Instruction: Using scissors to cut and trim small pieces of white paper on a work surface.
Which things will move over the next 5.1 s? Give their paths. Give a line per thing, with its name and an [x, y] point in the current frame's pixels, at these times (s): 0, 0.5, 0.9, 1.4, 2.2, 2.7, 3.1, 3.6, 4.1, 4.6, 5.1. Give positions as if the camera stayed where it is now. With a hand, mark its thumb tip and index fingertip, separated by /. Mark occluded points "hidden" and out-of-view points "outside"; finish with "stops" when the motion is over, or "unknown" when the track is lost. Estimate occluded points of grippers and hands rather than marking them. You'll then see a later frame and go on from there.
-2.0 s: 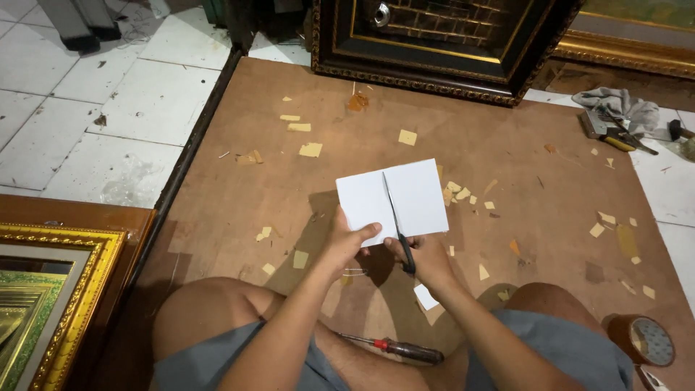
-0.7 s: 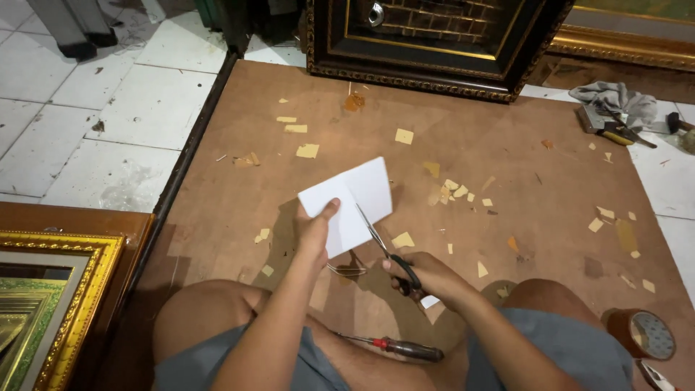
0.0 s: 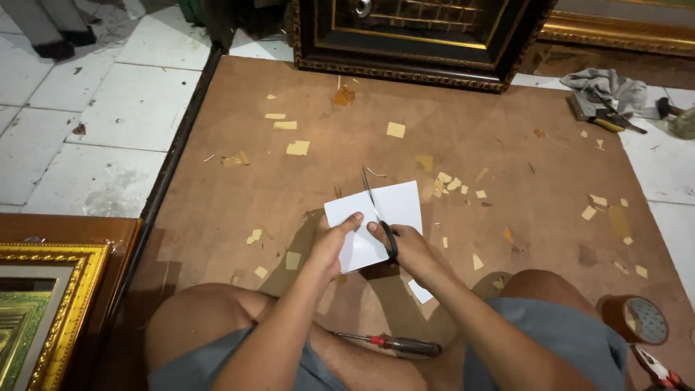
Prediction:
black-handled scissors: [382, 222] [385, 222] [443, 195] [433, 196] [423, 200] [436, 196] [385, 246] [366, 245] [367, 245] [364, 244] [361, 245]
white paper sheets: [369, 224] [356, 225] [388, 220] [373, 218] [370, 215] [351, 204] [328, 193] [339, 199] stops
left hand: [363, 215]/[346, 214] [363, 211]/[345, 211] [370, 221]/[355, 208] [384, 231]/[358, 209] [374, 224]/[349, 207] [352, 211]/[326, 198] [329, 200]/[303, 187] [338, 205]/[314, 192] [338, 206]/[315, 192] [335, 205]/[312, 192] [333, 207]/[310, 195]
right hand: [367, 226]/[379, 249] [370, 242]/[385, 248] [413, 205]/[425, 214] [402, 206]/[414, 206] [401, 214]/[413, 218] [407, 214]/[419, 216] [374, 255]/[386, 259] [352, 258]/[368, 263] [351, 257]/[367, 262] [351, 255]/[365, 265] [353, 258]/[371, 267]

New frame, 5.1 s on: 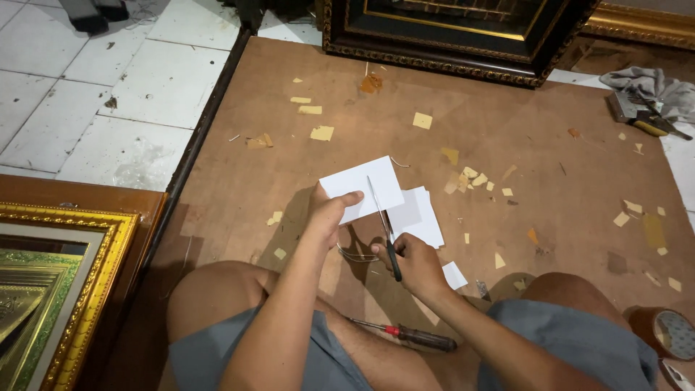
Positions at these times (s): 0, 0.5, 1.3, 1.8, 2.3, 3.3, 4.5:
black-handled scissors: [387, 236] [390, 234] [387, 237] [391, 235] [421, 211] [389, 234] [383, 241]
white paper sheets: [362, 190] [368, 208] [358, 224] [357, 217] [377, 190] [373, 187] [365, 194]
left hand: [360, 195]/[337, 182] [367, 215]/[343, 199] [370, 227]/[346, 219] [368, 217]/[342, 203] [374, 205]/[362, 199] [370, 200]/[360, 194] [360, 190]/[354, 191]
right hand: [378, 247]/[395, 259] [378, 246]/[393, 259] [378, 251]/[386, 264] [377, 245]/[386, 252] [400, 219]/[410, 228] [376, 243]/[387, 257] [373, 254]/[388, 268]

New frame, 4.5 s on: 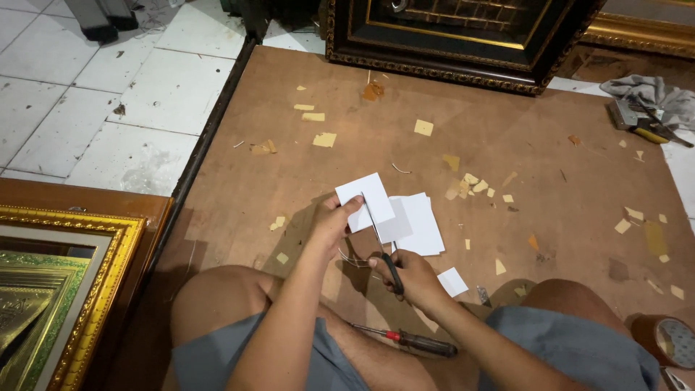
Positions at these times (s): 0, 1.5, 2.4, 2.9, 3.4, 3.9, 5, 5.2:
black-handled scissors: [382, 249] [392, 237] [428, 224] [444, 222] [491, 197] [464, 196] [486, 189] [465, 194]
white paper sheets: [365, 202] [382, 215] [364, 216] [366, 210] [364, 208] hidden hidden hidden
white paper sheets: [415, 226] [415, 226] [415, 226] [413, 224] [457, 189] [403, 201] [410, 200] [402, 209]
left hand: [360, 198]/[355, 199] [381, 213]/[378, 211] [372, 208]/[364, 212] [395, 247]/[394, 232] [391, 222]/[384, 208] [384, 202]/[371, 196] [364, 188]/[358, 190] [370, 192]/[361, 197]
right hand: [373, 262]/[388, 276] [381, 251]/[391, 258] [417, 232]/[425, 233] [432, 233]/[447, 238] [459, 208]/[470, 213] [433, 210]/[444, 213] [451, 205]/[462, 204] [432, 212]/[446, 212]

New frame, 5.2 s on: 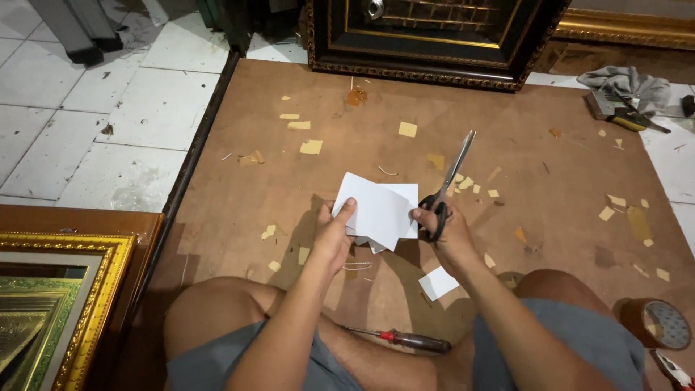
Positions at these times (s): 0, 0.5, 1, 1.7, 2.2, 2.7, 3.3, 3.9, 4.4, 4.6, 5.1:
black-handled scissors: [443, 192] [471, 189] [426, 219] [442, 198] [440, 197] [435, 196] [436, 198] [445, 192] [446, 194] stops
white paper sheets: [377, 211] [337, 187] [376, 218] [383, 214] [382, 224] [376, 224] [377, 225] [379, 217] stops
left hand: [352, 196]/[344, 201] [324, 191]/[334, 204] [361, 206]/[347, 205] [366, 207]/[356, 199] [371, 221]/[354, 205] [358, 213]/[344, 201] [372, 216]/[359, 198] [365, 199]/[365, 200] [380, 215]/[368, 207] stops
right hand: [413, 212]/[427, 211] [431, 211]/[454, 198] [412, 223]/[425, 212] [410, 210]/[428, 217] [413, 210]/[431, 215] [405, 215]/[424, 216] [409, 208]/[427, 219] [410, 209]/[427, 211] [410, 210]/[428, 210] [411, 208]/[429, 210] [410, 212]/[430, 203]

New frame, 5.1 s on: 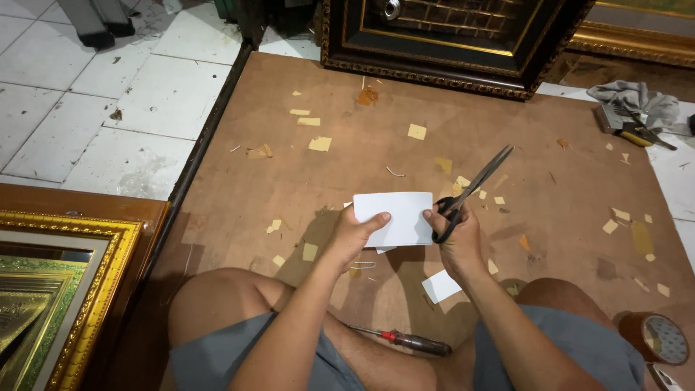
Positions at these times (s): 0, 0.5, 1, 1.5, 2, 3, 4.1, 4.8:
black-handled scissors: [463, 198] [458, 197] [398, 240] stops
white paper sheets: [393, 219] [390, 218] [349, 187] [360, 194] [360, 193] [358, 193] [369, 204] [377, 216]
left hand: [391, 217]/[380, 210] [389, 214]/[374, 203] [345, 186]/[329, 185] [357, 193]/[341, 188] [357, 193]/[341, 187] [355, 193]/[340, 188] [365, 206]/[350, 199] [373, 215]/[358, 207]
right hand: [420, 215]/[441, 207] [422, 212]/[439, 209] [386, 255]/[398, 246] [381, 257]/[393, 250] [381, 253]/[394, 250] [381, 253]/[397, 254] [383, 248]/[400, 255] [387, 252]/[398, 260]

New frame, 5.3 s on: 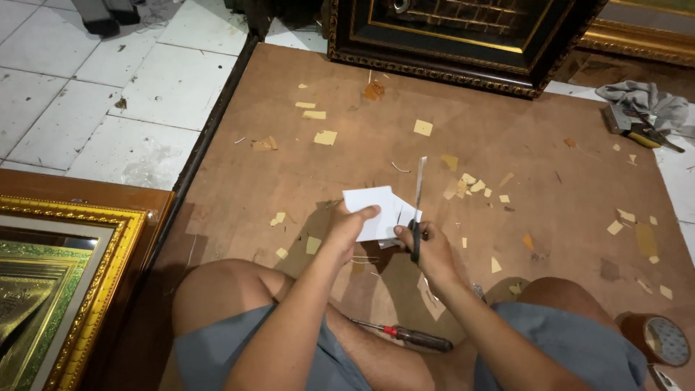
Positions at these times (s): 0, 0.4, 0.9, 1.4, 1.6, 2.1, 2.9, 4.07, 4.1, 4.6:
black-handled scissors: [416, 218] [441, 204] [389, 237] [388, 236] [388, 236] [388, 239] [391, 238] [412, 224] [413, 223] [500, 215]
white paper sheets: [369, 213] [394, 207] [371, 185] [374, 188] [374, 188] [373, 188] [380, 205] [359, 210] [359, 210] [376, 209]
left hand: [380, 212]/[364, 201] [387, 213]/[376, 204] [367, 196]/[355, 190] [371, 199]/[361, 193] [371, 199]/[360, 192] [370, 198]/[359, 192] [372, 202]/[367, 203] [349, 186]/[333, 197] [347, 185]/[330, 195] [376, 199]/[363, 185]
right hand: [393, 229]/[406, 237] [412, 217]/[425, 223] [378, 248]/[389, 254] [377, 246]/[388, 254] [377, 245]/[388, 255] [380, 251]/[394, 259] [385, 255]/[397, 260] [400, 231]/[410, 244] [401, 230]/[412, 244] [486, 221]/[490, 239]

